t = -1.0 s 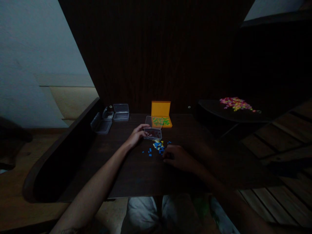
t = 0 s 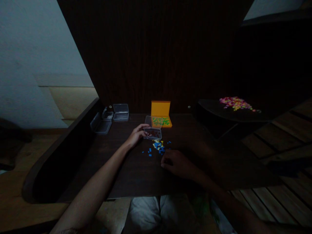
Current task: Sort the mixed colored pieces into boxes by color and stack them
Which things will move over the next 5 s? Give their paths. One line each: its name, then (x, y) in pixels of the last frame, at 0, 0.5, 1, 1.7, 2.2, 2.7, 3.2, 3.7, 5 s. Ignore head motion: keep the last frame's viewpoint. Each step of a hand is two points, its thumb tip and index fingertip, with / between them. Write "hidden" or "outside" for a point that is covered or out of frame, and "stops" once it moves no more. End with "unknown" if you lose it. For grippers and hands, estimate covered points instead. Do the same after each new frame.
right hand: (164, 165)/(163, 166) (168, 167)/(166, 167) (167, 161)/(165, 158) (168, 162)/(165, 160) (166, 162)/(162, 162) (169, 161)/(163, 161) (172, 163)/(162, 159) (169, 163)/(161, 159) (155, 134)/(154, 136)

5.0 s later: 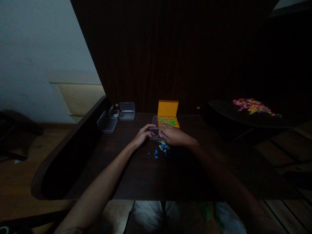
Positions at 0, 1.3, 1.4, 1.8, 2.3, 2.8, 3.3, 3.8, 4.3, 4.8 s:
right hand: (161, 135)/(160, 137) (177, 157)/(170, 153) (176, 156)/(172, 154) (174, 153)/(171, 153) (174, 151)/(172, 153) (169, 137)/(170, 136) (163, 132)/(162, 131) (172, 139)/(170, 139) (174, 152)/(170, 151) (170, 151)/(169, 151)

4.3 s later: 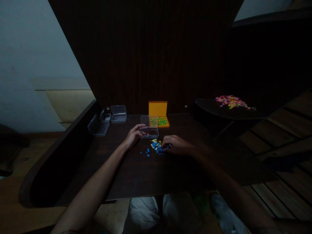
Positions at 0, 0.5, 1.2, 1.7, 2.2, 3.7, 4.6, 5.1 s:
left hand: (141, 135)/(144, 126) (141, 135)/(145, 126) (142, 136)/(145, 126) (140, 134)/(142, 124) (139, 133)/(140, 124) (152, 148)/(154, 146) (156, 150)/(158, 149) (154, 145)/(156, 146)
right hand: (165, 150)/(161, 148) (162, 149)/(161, 149) (153, 131)/(151, 132) (163, 136)/(162, 138) (168, 150)/(168, 151) (159, 146)/(157, 147) (162, 147)/(161, 148) (160, 142)/(158, 143)

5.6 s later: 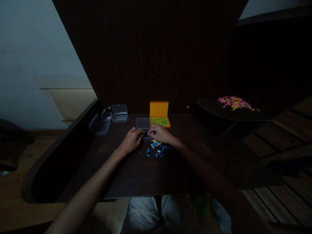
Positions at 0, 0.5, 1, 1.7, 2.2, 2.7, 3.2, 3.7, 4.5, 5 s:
left hand: (142, 135)/(146, 135) (157, 157)/(160, 156) (156, 157)/(157, 156) (158, 157)/(159, 155) (159, 158)/(159, 157) (159, 159)/(159, 158) (158, 159)/(159, 158) (159, 158)/(158, 160) (143, 129)/(143, 131) (138, 129)/(141, 128)
right hand: (150, 134)/(148, 135) (163, 155)/(160, 155) (165, 155)/(163, 155) (164, 157)/(164, 158) (164, 158)/(162, 157) (164, 158)/(162, 157) (163, 159)/(161, 158) (164, 158)/(161, 159) (161, 158)/(161, 159) (163, 157)/(161, 159)

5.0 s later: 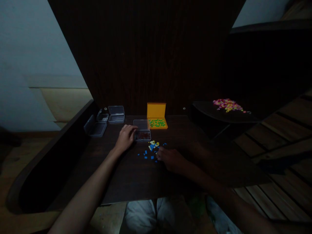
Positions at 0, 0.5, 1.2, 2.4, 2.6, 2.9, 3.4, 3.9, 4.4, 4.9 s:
clear plastic box with brown pieces: (142, 133) (142, 133) (140, 134) (139, 131) (139, 132) (139, 132) (136, 126) (136, 118) stops
left hand: (135, 130)/(138, 130) (133, 131)/(135, 131) (135, 142)/(132, 141) (134, 141)/(133, 142) (134, 141)/(133, 143) (135, 142)/(133, 143) (137, 135)/(135, 138) (143, 123)/(142, 126) (125, 128)/(125, 126) (116, 129)/(120, 130)
right hand: (161, 159)/(158, 160) (148, 135)/(147, 136) (166, 131)/(163, 132) (156, 139)/(155, 140) (147, 133)/(146, 134) (148, 129)/(145, 130) (160, 136)/(157, 136) (161, 133)/(156, 134) (162, 132)/(157, 134) (163, 131)/(157, 134)

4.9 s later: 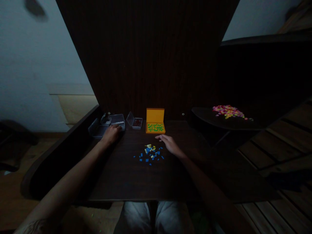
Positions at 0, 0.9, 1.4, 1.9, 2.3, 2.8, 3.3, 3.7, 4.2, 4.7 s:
clear hinged plastic box: (117, 123) (150, 133) (154, 136) stops
small blue piece: hidden hidden hidden hidden (159, 147) (155, 139) stops
left hand: (117, 132)/(120, 133) (149, 142)/(154, 144) (154, 142)/(155, 143) (140, 148)/(142, 147) (148, 150)/(148, 150) (147, 152)/(148, 153) (148, 153)/(148, 153) stops
right hand: (160, 135)/(155, 138) (160, 141)/(157, 142) (165, 144)/(162, 145) (160, 150)/(158, 150) (160, 147)/(159, 148) (156, 138)/(153, 139) (156, 148)/(153, 148) (155, 150)/(152, 150) (155, 150)/(154, 151) (154, 148)/(155, 148)

